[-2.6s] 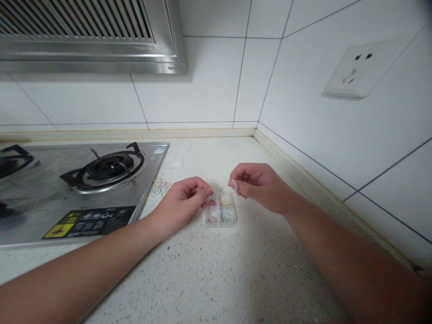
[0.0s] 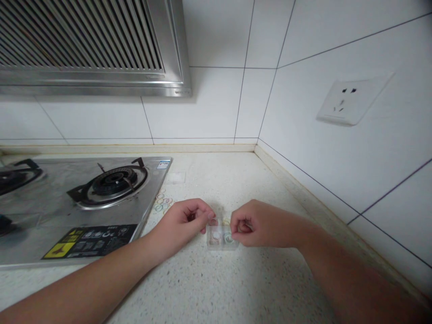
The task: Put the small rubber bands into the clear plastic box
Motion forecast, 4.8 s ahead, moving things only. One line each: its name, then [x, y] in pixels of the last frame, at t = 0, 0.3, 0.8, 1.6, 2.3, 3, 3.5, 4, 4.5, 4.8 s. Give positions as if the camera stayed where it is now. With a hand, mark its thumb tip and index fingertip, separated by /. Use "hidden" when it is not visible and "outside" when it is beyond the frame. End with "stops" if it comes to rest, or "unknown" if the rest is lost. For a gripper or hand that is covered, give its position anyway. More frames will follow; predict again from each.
pale orange rubber band: hidden hidden hidden hidden [166, 192] [218, 206] [220, 212] stops
left hand: [214, 213]/[213, 223] [213, 211]/[211, 221] [192, 205]/[194, 203] [165, 200]/[167, 202] [174, 192]/[177, 192] [219, 206]/[218, 210] [221, 215]/[221, 218] [219, 216]/[218, 218] [221, 218]/[214, 218] [219, 215]/[215, 218]
right hand: [239, 238]/[239, 241] [235, 224]/[236, 229] [238, 200]/[238, 204] [239, 200]/[238, 205] [238, 201]/[237, 205] [228, 208]/[225, 208] [226, 215]/[226, 215] stops

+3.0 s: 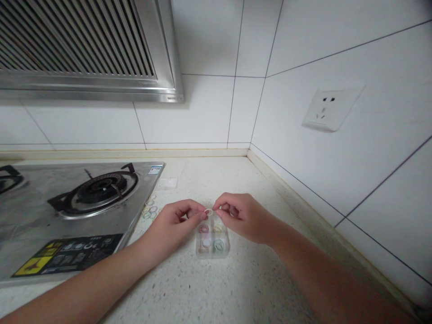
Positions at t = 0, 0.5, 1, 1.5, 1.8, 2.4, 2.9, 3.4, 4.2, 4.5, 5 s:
pale orange rubber band: [209, 212] [210, 218] [210, 219] [210, 220] [210, 220] [210, 219] [210, 219] [212, 218] [207, 227] [203, 229] [205, 236]
left hand: [209, 213]/[208, 217] [210, 221]/[211, 225] [209, 223]/[209, 224] [210, 225]/[204, 225] [208, 222]/[205, 225] [208, 221]/[208, 225] [208, 222]/[207, 225] [210, 221]/[208, 225] [209, 224]/[207, 228] [207, 224]/[207, 230] [203, 234]/[205, 237]
right hand: [219, 214]/[216, 214] [216, 222]/[216, 221] [215, 222]/[216, 222] [213, 225]/[216, 224] [214, 224]/[215, 223] [215, 222]/[214, 224] [214, 220]/[214, 224] [214, 220]/[215, 223] [219, 213]/[218, 218] [220, 212]/[219, 216] [223, 213]/[221, 217]

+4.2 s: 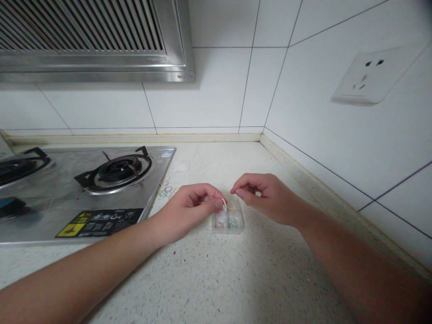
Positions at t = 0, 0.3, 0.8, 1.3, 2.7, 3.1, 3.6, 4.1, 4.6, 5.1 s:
pale orange rubber band: [224, 204] [220, 206] [221, 214] [220, 223] hidden hidden hidden hidden hidden hidden
yellow rubber band: hidden hidden hidden hidden hidden hidden [210, 195] [223, 199] [222, 197] [226, 200]
left hand: [226, 201]/[224, 205] [224, 201]/[224, 207] [218, 212]/[220, 215] [212, 215]/[220, 216] [176, 187]/[176, 189] [177, 190]/[175, 189] [210, 194]/[207, 197] [222, 198]/[219, 202] [220, 200]/[217, 204] [220, 203]/[218, 206]
right hand: [235, 192]/[234, 198] [236, 192]/[234, 196] [238, 193]/[236, 197] [240, 195]/[236, 198] [245, 195]/[241, 197] [245, 196]/[240, 197] [236, 200]/[232, 202] [224, 206]/[229, 209] [228, 201]/[226, 200] [228, 201]/[229, 201]

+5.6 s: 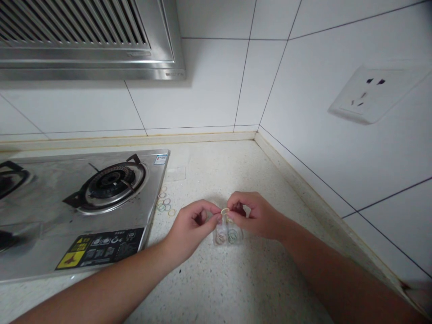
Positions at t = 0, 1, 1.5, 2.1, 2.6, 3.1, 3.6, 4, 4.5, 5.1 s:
yellow rubber band: [225, 212] [233, 201] [233, 199] [234, 200] [233, 198] [237, 200] [236, 198] [236, 195] [232, 218] [231, 219]
left hand: [221, 216]/[219, 215] [221, 219]/[217, 221] stops
right hand: [229, 214]/[232, 216] [233, 206]/[235, 208] [233, 206]/[235, 208] [233, 205]/[236, 207] [234, 204]/[237, 206] [235, 204]/[237, 204] [235, 201]/[239, 203] [236, 199]/[240, 202] [240, 218]/[243, 220] [239, 195]/[240, 199]

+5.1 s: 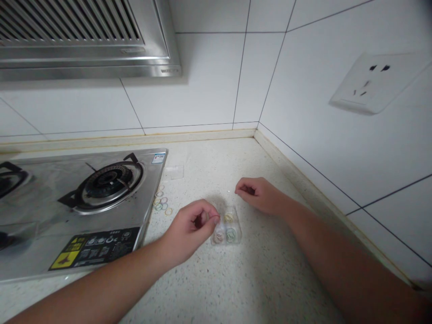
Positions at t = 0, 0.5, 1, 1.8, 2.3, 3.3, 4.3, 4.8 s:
pink rubber band: hidden hidden hidden hidden hidden [216, 185] [224, 190] [225, 188]
left hand: [218, 218]/[216, 222] [211, 238]/[221, 231] [157, 189]/[159, 189] [164, 197]/[164, 199] [166, 193]/[165, 193] [216, 180]/[215, 186] [224, 191]/[221, 194] [225, 187]/[222, 191]
right hand: [238, 193]/[239, 197] [236, 187]/[236, 191] [237, 185]/[237, 188] [236, 186]/[237, 190] [235, 187]/[236, 191] [225, 192]/[225, 194] [227, 191]/[229, 192] [227, 190]/[230, 191]

